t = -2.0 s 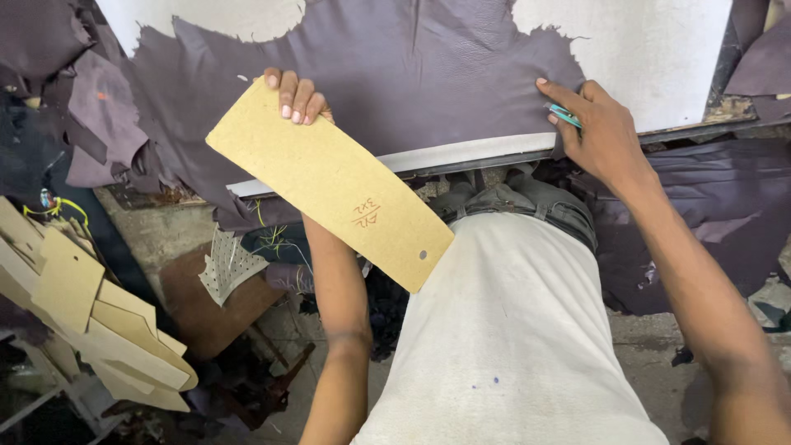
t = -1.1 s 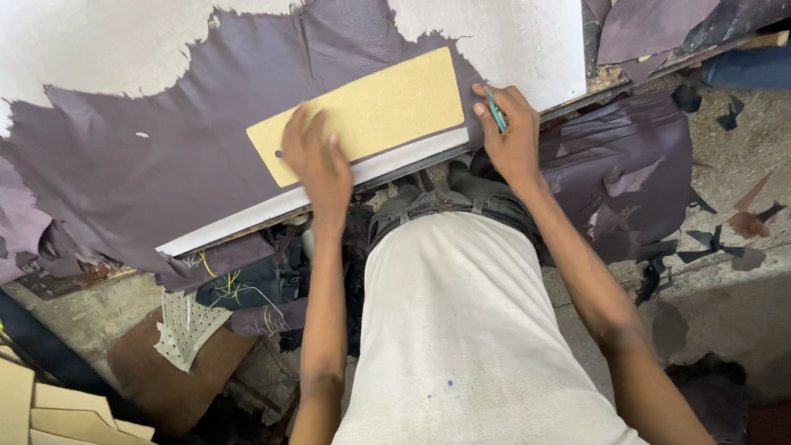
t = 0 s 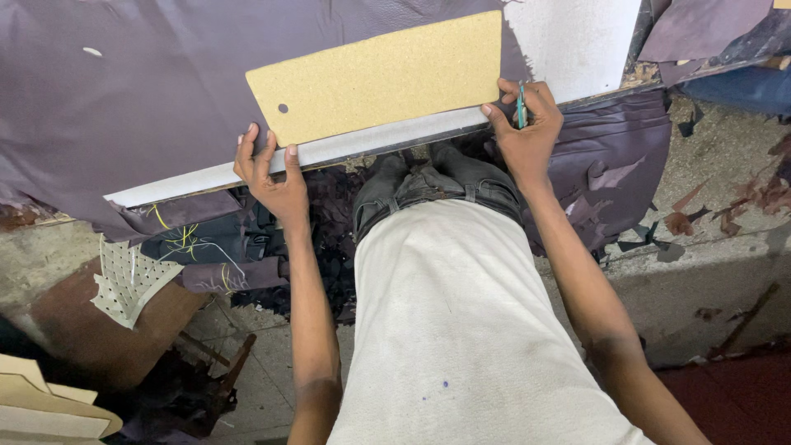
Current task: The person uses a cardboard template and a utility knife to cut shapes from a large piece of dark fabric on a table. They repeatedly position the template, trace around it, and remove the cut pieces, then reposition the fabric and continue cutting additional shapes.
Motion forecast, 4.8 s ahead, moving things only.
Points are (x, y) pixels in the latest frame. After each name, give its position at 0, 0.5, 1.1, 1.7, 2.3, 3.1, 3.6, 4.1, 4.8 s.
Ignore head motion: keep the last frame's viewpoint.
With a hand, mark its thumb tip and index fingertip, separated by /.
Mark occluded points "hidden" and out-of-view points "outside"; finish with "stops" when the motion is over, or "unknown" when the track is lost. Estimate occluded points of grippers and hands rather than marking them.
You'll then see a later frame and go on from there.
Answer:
long rectangular cardboard template with round hole: (377, 78) (395, 76) (399, 68) stops
teal utility knife: (522, 106) (489, 64) (247, 72) (532, 9) (557, 4) (595, 104) (336, 81) (331, 82) (468, 112)
left hand: (292, 148)/(276, 135) (286, 146)/(244, 123) (347, 132)/(259, 98) (366, 124)/(287, 82) (502, 69)/outside (446, 64)/(402, 14) (407, 43)/(398, 26) (393, 39)/(395, 2) (393, 32)/(389, 14)
right hand: (481, 109)/(497, 86) (491, 72)/(486, 43) (248, 94)/(209, 65) (547, 21)/outside (559, 15)/outside (605, 109)/(602, 99) (330, 81)/(329, 59) (325, 86)/(323, 76) (393, 136)/(384, 119)

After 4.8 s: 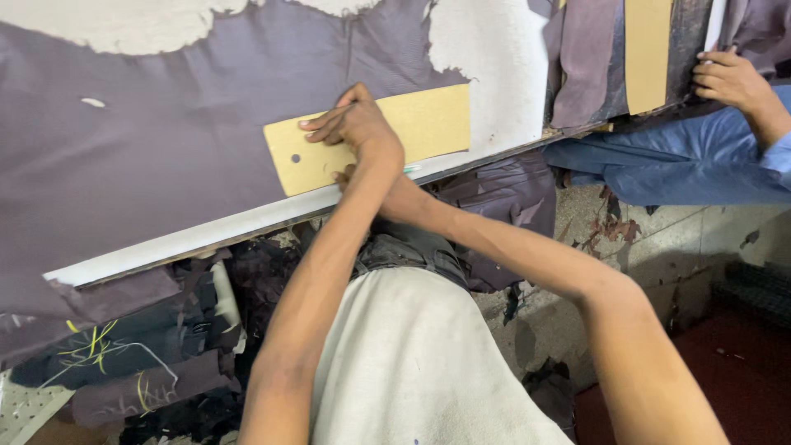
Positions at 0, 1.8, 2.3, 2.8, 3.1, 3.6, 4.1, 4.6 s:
teal utility knife: (409, 169) (419, 306) (517, 265) (496, 158) (503, 144) (565, 116) outside (458, 106)
large ragged dark purple leather sheet: (173, 142) (173, 142) (173, 142) (173, 142) (173, 142) (173, 142) (173, 142) (210, 214)
rectangular dark purple leather panel: hidden (376, 314) (416, 286) (408, 185) (424, 172) (472, 120) hidden hidden
rectangular dark purple leather panel: hidden (380, 181) (380, 181) (402, 153) (416, 136) (440, 106) hidden hidden
right hand: (348, 194)/(339, 181) (410, 327)/(402, 304) (480, 260)/(478, 257) (475, 157)/(486, 150) (482, 142)/(504, 131) (542, 103)/(549, 99) outside (436, 113)/(453, 106)

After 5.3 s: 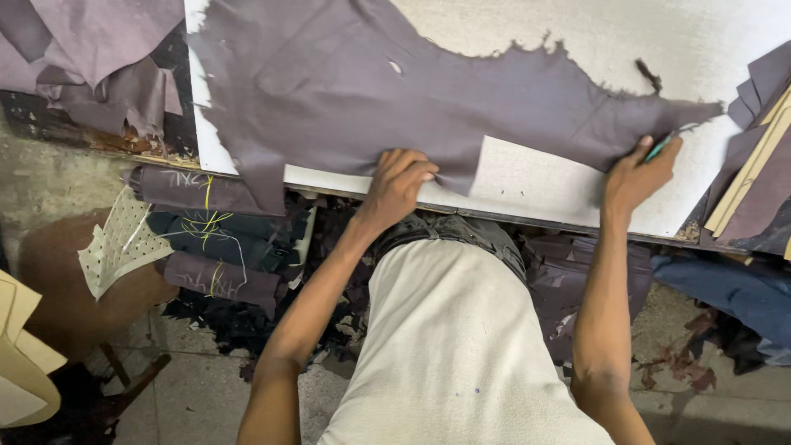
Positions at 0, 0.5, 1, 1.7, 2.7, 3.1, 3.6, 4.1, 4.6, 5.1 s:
teal utility knife: (658, 148) (649, 160) (675, 168) (781, 285) outside outside outside (748, 211) (675, 198) outside
large ragged dark purple leather sheet: (414, 105) (410, 117) (399, 101) (404, 125) stops
curved cardboard template marked 3XL: (760, 155) (760, 155) (760, 155) (760, 155) outside outside outside (620, 137) (553, 127) (588, 133)
irregular mauve suede piece: (766, 198) (766, 198) (766, 198) (766, 198) outside outside outside (779, 148) (688, 151) outside
left hand: (428, 173)/(433, 170) (374, 85)/(373, 39) (549, 150)/(553, 96) (656, 198)/(674, 161) (647, 193)/(661, 176) (657, 189)/(667, 157) (646, 188)/(662, 166) (602, 185)/(607, 154) (573, 179)/(581, 145) (581, 172)/(580, 141)
right hand: (648, 137)/(657, 134) (646, 149)/(654, 162) (673, 144)/(677, 170) (776, 266)/(779, 269) outside outside outside (708, 226)/(752, 185) (657, 204)/(667, 182) outside

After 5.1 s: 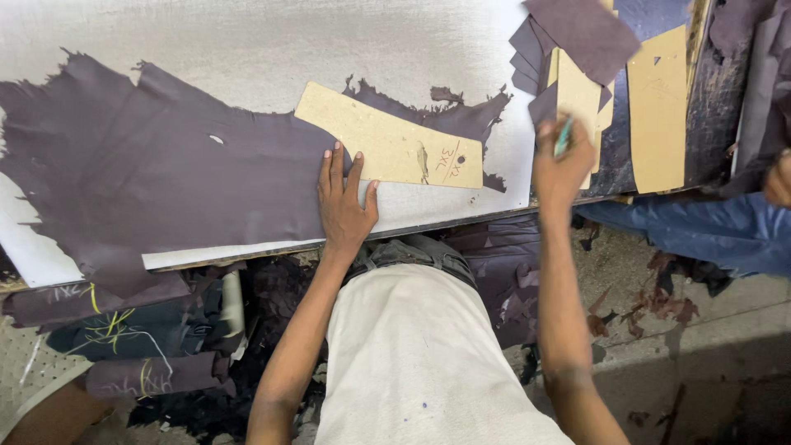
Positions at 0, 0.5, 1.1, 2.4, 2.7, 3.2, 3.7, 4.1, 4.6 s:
teal utility knife: (564, 137) (501, 182) (422, 228) (475, 179) (479, 176) (480, 192) (483, 193) (379, 143) (281, 115)
curved cardboard template marked 3XL: (393, 142) (388, 139) (351, 130) (367, 150) (371, 152) (377, 151) (374, 149) stops
left hand: (375, 184)/(361, 157) (373, 185)/(354, 159) (356, 179)/(325, 149) (290, 184)/(272, 155) (292, 186)/(280, 163) (297, 181)/(289, 161) (294, 180)/(288, 160) (347, 192)/(317, 148) (359, 194)/(339, 160)
right hand: (551, 130)/(553, 117) (481, 178)/(486, 167) (403, 234)/(393, 231) (447, 178)/(455, 174) (451, 177)/(460, 173) (453, 188)/(467, 178) (457, 186)/(468, 179) (385, 158)/(381, 134) (281, 140)/(247, 112)

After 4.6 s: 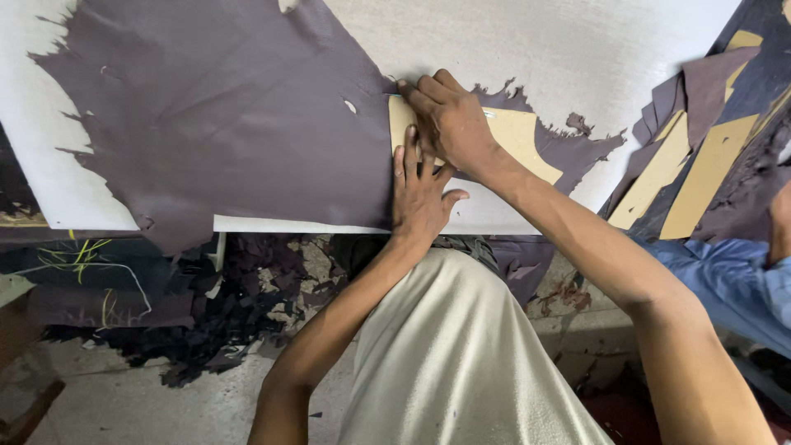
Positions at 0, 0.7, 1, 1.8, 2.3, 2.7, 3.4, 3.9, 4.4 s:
teal utility knife: (439, 104) (530, 151) (538, 176) (582, 207) (564, 235) (567, 236) (355, 111) hidden hidden
left hand: (466, 195)/(453, 155) (484, 185)/(485, 127) (492, 187)/(495, 133) (536, 227)/(577, 192) (531, 221)/(570, 192) (457, 158)/(443, 114) (407, 117)/(426, 84) (402, 103)/(428, 67) (409, 98)/(411, 90)
right hand: (424, 127)/(405, 89) (532, 153)/(535, 139) (538, 190)/(542, 172) (583, 205)/(583, 200) (567, 237)/(565, 232) (581, 253)/(566, 234) (353, 99)/(354, 75) (364, 161)/(361, 143) (394, 184)/(384, 156)

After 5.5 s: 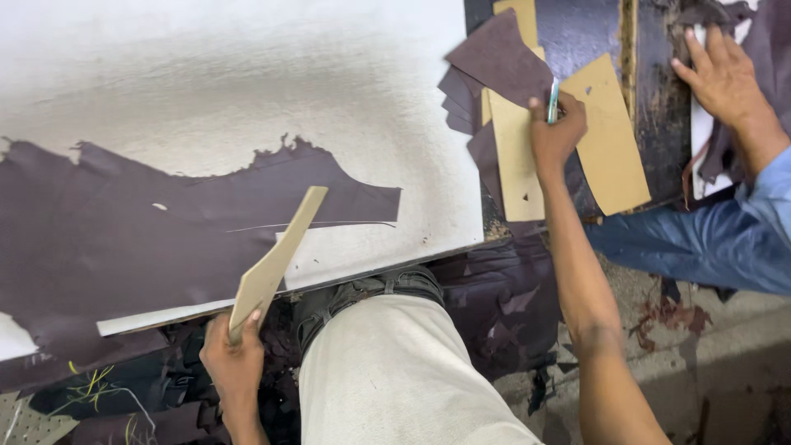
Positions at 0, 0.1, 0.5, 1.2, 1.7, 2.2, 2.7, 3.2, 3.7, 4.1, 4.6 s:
teal utility knife: (552, 101) (556, 98) hidden hidden (358, 357) (384, 298) (430, 196) (514, 185) (506, 29) (466, 237) (358, 181)
large ragged dark purple leather sheet: (124, 241) (124, 241) (124, 241) (124, 241) (124, 241) (124, 241) (124, 241) (124, 241) (124, 241) (144, 305) (146, 255)
curved cardboard template marked 3XL: (274, 263) (253, 271) (60, 404) hidden hidden hidden hidden hidden hidden hidden hidden
irregular mauve suede piece: (501, 59) (503, 62) (434, 140) (274, 318) (242, 305) (297, 256) (327, 198) (426, 202) outside hidden hidden
curved dark purple leather panel: (303, 195) (303, 195) (303, 195) (303, 195) (303, 195) (303, 195) (365, 203) (427, 210) outside hidden hidden
left hand: (254, 314)/(242, 313) (243, 328)/(228, 325) outside (213, 374)/(194, 311) (269, 313)/(272, 306) (289, 253)/(283, 236) (278, 221)/(231, 206) (333, 228)/(340, 207) unknown

